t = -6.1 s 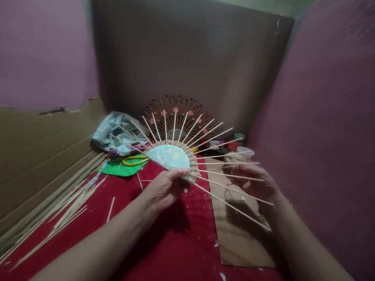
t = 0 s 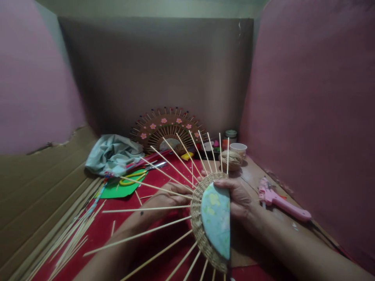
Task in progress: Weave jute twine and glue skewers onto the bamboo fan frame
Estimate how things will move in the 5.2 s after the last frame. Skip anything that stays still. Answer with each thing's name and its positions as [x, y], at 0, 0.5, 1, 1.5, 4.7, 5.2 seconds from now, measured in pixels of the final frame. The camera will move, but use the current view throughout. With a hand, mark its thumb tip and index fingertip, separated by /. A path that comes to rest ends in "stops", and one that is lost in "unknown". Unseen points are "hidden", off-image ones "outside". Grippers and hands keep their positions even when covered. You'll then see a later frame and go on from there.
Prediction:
semicircular bamboo skewer fan frame: [211, 219] [216, 214] [216, 223] [218, 213] hidden hidden
jute twine strand: hidden [171, 185] [170, 182] [168, 188] [168, 178] [162, 178]
right hand: [214, 185]/[212, 184] [217, 182]/[215, 182] [213, 190]/[211, 188] [219, 182]/[218, 180] unknown

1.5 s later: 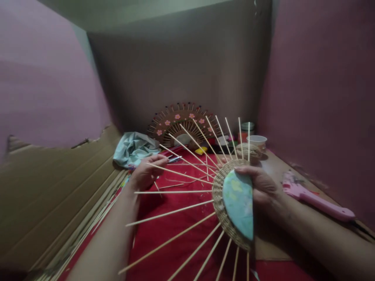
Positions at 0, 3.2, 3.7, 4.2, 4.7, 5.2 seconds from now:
semicircular bamboo skewer fan frame: [234, 203] hidden hidden hidden [234, 184] [230, 186]
jute twine strand: [183, 178] [183, 168] [177, 168] [183, 166] [201, 174] [204, 172]
left hand: [168, 162]/[168, 162] [164, 155]/[163, 161] [155, 154]/[154, 161] [158, 156]/[156, 159] [194, 189]/[197, 187] [213, 186]/[217, 184]

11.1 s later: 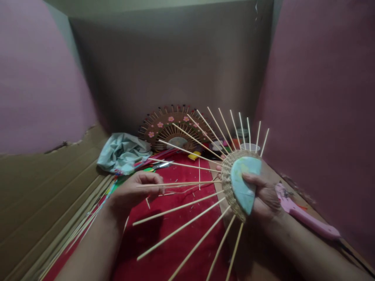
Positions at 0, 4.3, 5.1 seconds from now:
semicircular bamboo skewer fan frame: [241, 181] [217, 176] [230, 152]
jute twine strand: [186, 188] [186, 192] [168, 183]
left hand: [162, 190]/[161, 194] [184, 201]/[191, 194] [139, 188]/[142, 189]
right hand: [240, 177]/[233, 164] [209, 187]/[213, 169] [213, 162]/[217, 152]

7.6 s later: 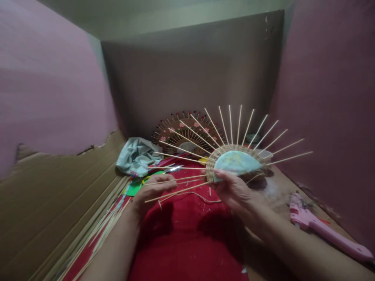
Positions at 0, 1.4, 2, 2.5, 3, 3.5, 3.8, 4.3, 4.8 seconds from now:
semicircular bamboo skewer fan frame: [234, 161] [226, 158] [219, 164] [201, 161] [202, 164] [203, 164] [202, 165] [202, 167] [204, 170]
jute twine strand: [190, 193] [195, 204] [197, 212] [183, 205] [179, 209] stops
left hand: [177, 185]/[175, 189] [190, 180]/[194, 178] [192, 181]/[189, 192] [177, 175]/[173, 179] [179, 178]/[179, 179] [180, 179]/[180, 180] [181, 179]/[179, 184] [183, 180]/[179, 184] [186, 183]/[183, 184]
right hand: [215, 171]/[216, 167] [200, 166]/[204, 163] [197, 171]/[197, 174] [206, 164]/[205, 161] [207, 166]/[209, 163] [207, 167]/[207, 165] [207, 168]/[209, 165] [205, 171]/[206, 168] [206, 174]/[208, 171]

